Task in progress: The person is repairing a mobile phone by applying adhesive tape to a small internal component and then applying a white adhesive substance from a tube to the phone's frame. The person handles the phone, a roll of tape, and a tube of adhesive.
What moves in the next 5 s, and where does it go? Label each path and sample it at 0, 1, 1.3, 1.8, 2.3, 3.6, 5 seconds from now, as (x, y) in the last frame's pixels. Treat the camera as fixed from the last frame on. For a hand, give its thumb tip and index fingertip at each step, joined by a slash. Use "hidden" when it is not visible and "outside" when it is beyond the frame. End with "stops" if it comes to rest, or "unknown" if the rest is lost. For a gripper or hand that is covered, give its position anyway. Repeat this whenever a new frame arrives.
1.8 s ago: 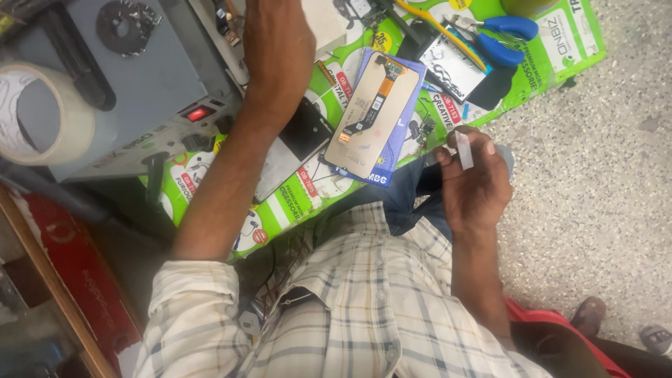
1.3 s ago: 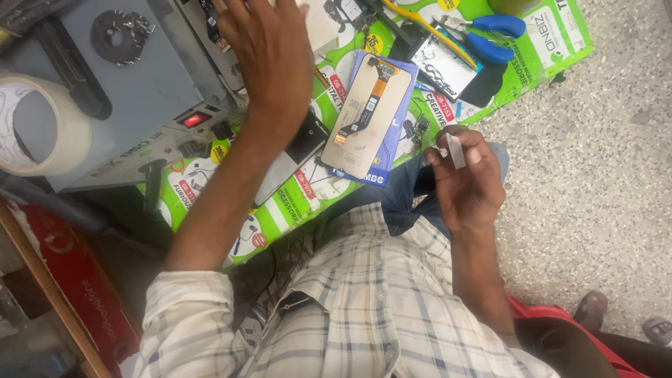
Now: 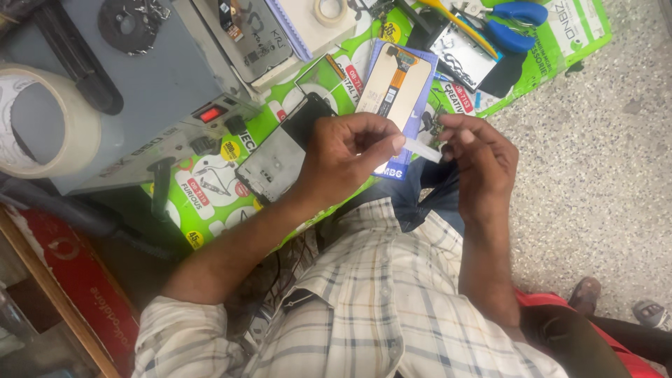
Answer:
small white adhesive tape strip: (422, 150) (430, 154) (425, 154) (418, 146) (425, 152) (422, 164) (434, 178)
left hand: (397, 141)/(398, 139) (407, 151)/(407, 148) (401, 151)/(399, 150) (399, 148)/(399, 146) (400, 150)/(401, 147) (404, 152)/(405, 156) (401, 164)/(406, 159)
right hand: (464, 132)/(446, 118) (415, 155)/(422, 150) (410, 156)/(418, 150) (422, 153)/(424, 135) (408, 156)/(416, 147) (405, 154)/(418, 150) (459, 142)/(436, 138)

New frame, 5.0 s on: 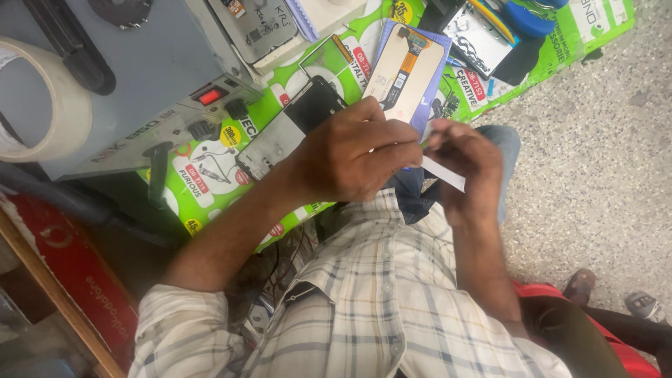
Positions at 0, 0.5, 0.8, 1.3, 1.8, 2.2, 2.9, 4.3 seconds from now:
small white adhesive tape strip: (442, 173) (434, 159) (428, 159) (433, 152) (416, 151) (423, 157) (412, 145) (436, 146)
left hand: (408, 158)/(413, 152) (407, 168)/(408, 157) (406, 166)/(408, 159) (409, 156)/(407, 152) (399, 152)/(396, 150) (406, 154)/(398, 150) (405, 139)/(405, 141) (420, 152)/(428, 141)
right hand: (466, 135)/(441, 131) (409, 171)/(428, 140) (419, 166)/(427, 153) (424, 159)/(432, 147) (416, 162)/(416, 140) (408, 153)/(418, 148) (408, 146)/(422, 140) (442, 141)/(452, 135)

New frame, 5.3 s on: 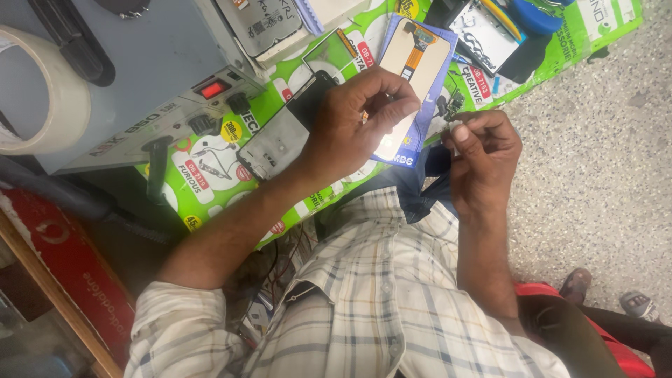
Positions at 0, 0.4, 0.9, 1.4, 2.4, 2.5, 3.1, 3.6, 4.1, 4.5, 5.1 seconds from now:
small white adhesive tape strip: (454, 131) (464, 128) (465, 132) (473, 132) (473, 134) (473, 134) (474, 135) (470, 136) (446, 149) (444, 142) (412, 131)
left hand: (414, 109)/(407, 105) (396, 94)/(404, 103) (391, 97)/(403, 97) (389, 91)/(398, 77) (384, 77)/(392, 66) (388, 84)/(392, 73) (331, 43)/(352, 19) (315, 35)/outside (433, 150)/(438, 126) (428, 137)/(433, 135) (407, 122)/(407, 124)
right hand: (459, 130)/(473, 127) (470, 130)/(485, 127) (471, 131)/(486, 128) (475, 131)/(491, 128) (475, 132)/(491, 130) (476, 132)/(491, 130) (477, 132)/(492, 131) (473, 134)/(487, 132) (452, 148)/(465, 142) (449, 135)/(461, 129) (453, 141)/(448, 130)

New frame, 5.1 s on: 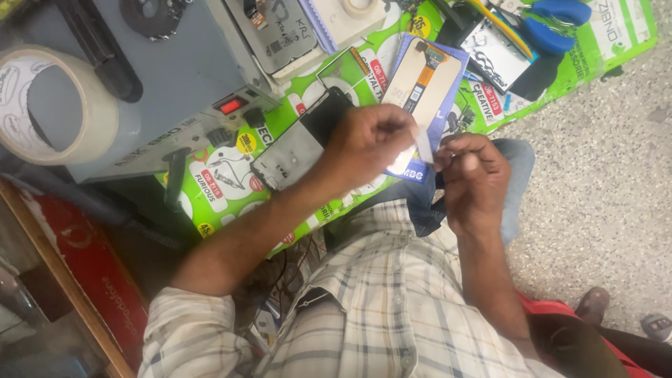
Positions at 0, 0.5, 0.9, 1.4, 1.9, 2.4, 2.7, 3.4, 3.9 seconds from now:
small white adhesive tape strip: (423, 145) (435, 146) (489, 141) (498, 131) (487, 119) (492, 92) (514, 136) (526, 154) (528, 152)
phone display panel with orange flex cable: (416, 99) (416, 99) (416, 99) (424, 107) (418, 119) (425, 143) (470, 182) (507, 211) (507, 210)
left hand: (418, 136)/(418, 138) (425, 139)/(422, 140) (417, 122)/(412, 100) (408, 150)/(414, 81) (407, 147)/(403, 71) (419, 157)/(423, 86) (445, 177)/(464, 109) (452, 200)/(488, 133) (453, 199)/(487, 134)
right hand: (464, 156)/(459, 145) (447, 151)/(449, 143) (500, 139)/(494, 137) (510, 131)/(503, 134) (495, 118)/(523, 109) (503, 93)/(537, 78) (528, 139)/(580, 135) (542, 155)/(593, 161) (543, 153)/(591, 162)

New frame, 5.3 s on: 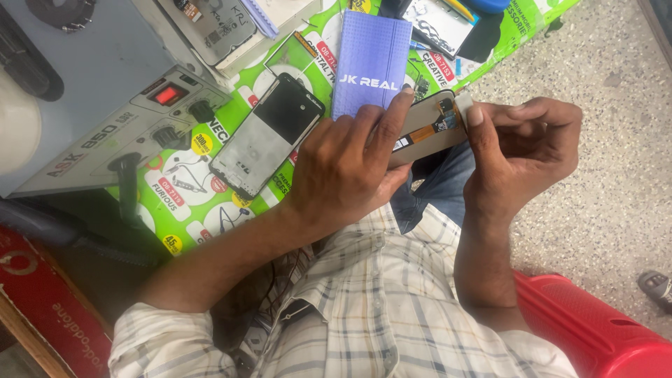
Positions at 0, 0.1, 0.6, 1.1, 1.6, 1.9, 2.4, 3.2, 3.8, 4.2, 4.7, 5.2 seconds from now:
small white adhesive tape strip: (464, 108) (465, 108) (463, 106) (461, 106) (458, 110) (460, 114) (461, 114) (465, 136) (460, 137) (462, 130) (458, 127) (456, 130)
phone display panel with orange flex cable: (404, 140) (404, 140) (404, 139) (403, 140) (400, 138) (403, 139) (405, 141) (411, 143) (417, 148) (408, 146) (407, 139) (417, 141)
left hand: (405, 168)/(405, 90) (406, 168)/(405, 89) (405, 167)/(405, 89) (405, 168)/(404, 90) (406, 167)/(402, 87) (407, 166)/(403, 87) (408, 169)/(405, 89) (408, 153)/(412, 104) (408, 160)/(421, 113) (408, 162)/(415, 103) (405, 157)/(407, 96) (403, 155)/(421, 105)
right hand: (480, 107)/(517, 118) (480, 107)/(517, 119) (479, 106)/(516, 115) (473, 107)/(508, 114) (475, 134)/(500, 113) (511, 95)/(498, 92) (488, 108)/(477, 109) (474, 141)/(484, 130) (465, 133)/(476, 129) (462, 140)/(494, 114) (494, 131)/(537, 91) (463, 117)/(519, 92)

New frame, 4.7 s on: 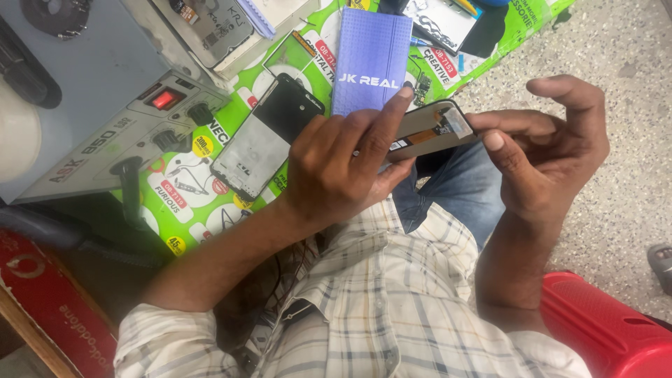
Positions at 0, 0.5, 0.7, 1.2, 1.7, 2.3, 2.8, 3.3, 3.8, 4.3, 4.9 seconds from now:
phone display panel with orange flex cable: (406, 136) (416, 138) (413, 140) (410, 139) (412, 132) (425, 135) (410, 127) (422, 133) (426, 133) (426, 135) (393, 126)
left hand: (405, 154)/(404, 93) (403, 152)/(420, 101) (405, 162)/(417, 100) (407, 164)/(414, 93) (397, 144)/(417, 97) (392, 130)/(421, 108) (393, 135)/(408, 96) (396, 129)/(416, 105) (394, 128)/(415, 111) (393, 131)/(416, 111) (382, 132)/(410, 112)
right hand: (495, 127)/(539, 85) (464, 113)/(521, 86) (464, 107)/(536, 85) (494, 123)/(546, 93) (475, 133)/(537, 91) (467, 140)/(529, 94) (471, 134)/(537, 96) (469, 138)/(593, 150) (472, 139)/(596, 162) (475, 142)/(603, 140) (440, 151)/(461, 126)

